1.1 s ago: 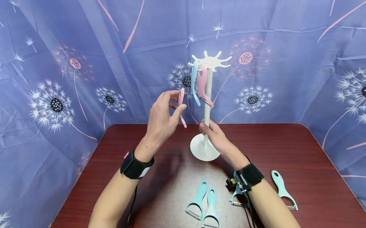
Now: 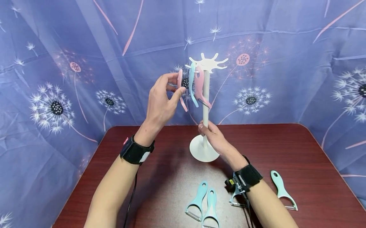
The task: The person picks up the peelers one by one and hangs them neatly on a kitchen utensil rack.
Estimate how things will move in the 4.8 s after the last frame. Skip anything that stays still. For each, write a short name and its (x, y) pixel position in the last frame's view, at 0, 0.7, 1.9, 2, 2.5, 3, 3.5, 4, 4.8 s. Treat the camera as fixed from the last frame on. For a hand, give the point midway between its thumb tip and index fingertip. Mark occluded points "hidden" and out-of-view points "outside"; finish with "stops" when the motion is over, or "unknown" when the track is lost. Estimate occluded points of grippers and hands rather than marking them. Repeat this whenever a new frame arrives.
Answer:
pink peeler: (180, 87) (184, 75) (186, 75) (186, 75) (186, 77) (187, 79) (189, 82) stops
left hand: (184, 81) (187, 68) (192, 67) (192, 67) (190, 70) (190, 74) (187, 83) (187, 106) (193, 144)

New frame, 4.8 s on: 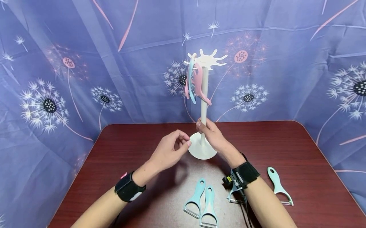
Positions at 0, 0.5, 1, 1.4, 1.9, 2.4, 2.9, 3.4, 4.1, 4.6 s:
light blue peeler: (196, 198) (196, 198) (196, 198) (197, 196) (197, 195) (198, 195) (198, 195) (197, 194) (194, 182) (192, 175)
left hand: (191, 142) (196, 164) (200, 182) (202, 187) (203, 187) (202, 188) (203, 187) (202, 186) (200, 176) (197, 169)

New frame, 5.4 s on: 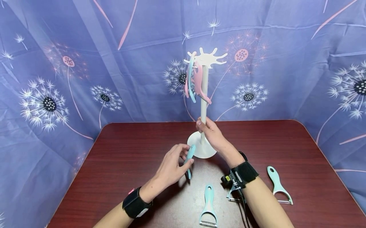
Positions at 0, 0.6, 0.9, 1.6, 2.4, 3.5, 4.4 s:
light blue peeler: (189, 160) (188, 151) (186, 145) (186, 136) (186, 126) (186, 111) (186, 100)
left hand: (193, 155) (191, 145) (190, 140) (189, 131) (189, 121) (188, 106) (187, 94)

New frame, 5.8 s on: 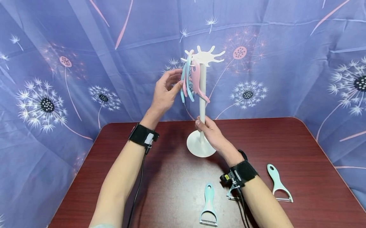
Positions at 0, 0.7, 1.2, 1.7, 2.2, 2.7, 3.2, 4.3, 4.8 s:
light blue peeler: (182, 80) (186, 73) (187, 65) (189, 62) (190, 58) (191, 56) (192, 61) (196, 66) (205, 71)
left hand: (185, 76) (187, 66) (188, 59) (191, 58) (192, 57) (193, 57) (191, 61) (193, 61) (184, 68)

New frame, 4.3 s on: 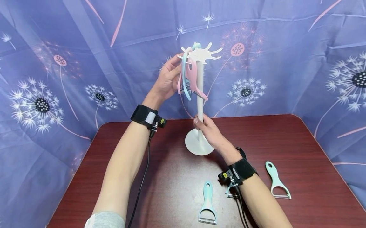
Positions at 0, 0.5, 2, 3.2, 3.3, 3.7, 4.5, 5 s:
light blue peeler: (193, 63) (202, 70) stops
left hand: (189, 59) (181, 66) (207, 105) stops
right hand: (197, 123) (197, 122) (198, 123) (198, 122) (198, 121) (198, 117) (249, 142) (273, 170)

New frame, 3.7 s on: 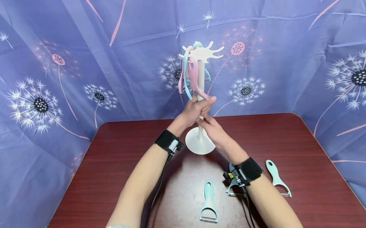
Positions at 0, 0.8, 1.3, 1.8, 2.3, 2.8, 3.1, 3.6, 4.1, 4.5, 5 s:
mint green peeler: (277, 179) (277, 179) (277, 179) (274, 178) (273, 178) (274, 178) (273, 178) (271, 174) (266, 165) (259, 154) (252, 146)
right hand: (198, 116) (249, 141) (274, 168) (276, 172) (277, 175) (277, 175) (276, 175) (275, 173) (269, 163) (261, 151) (254, 143)

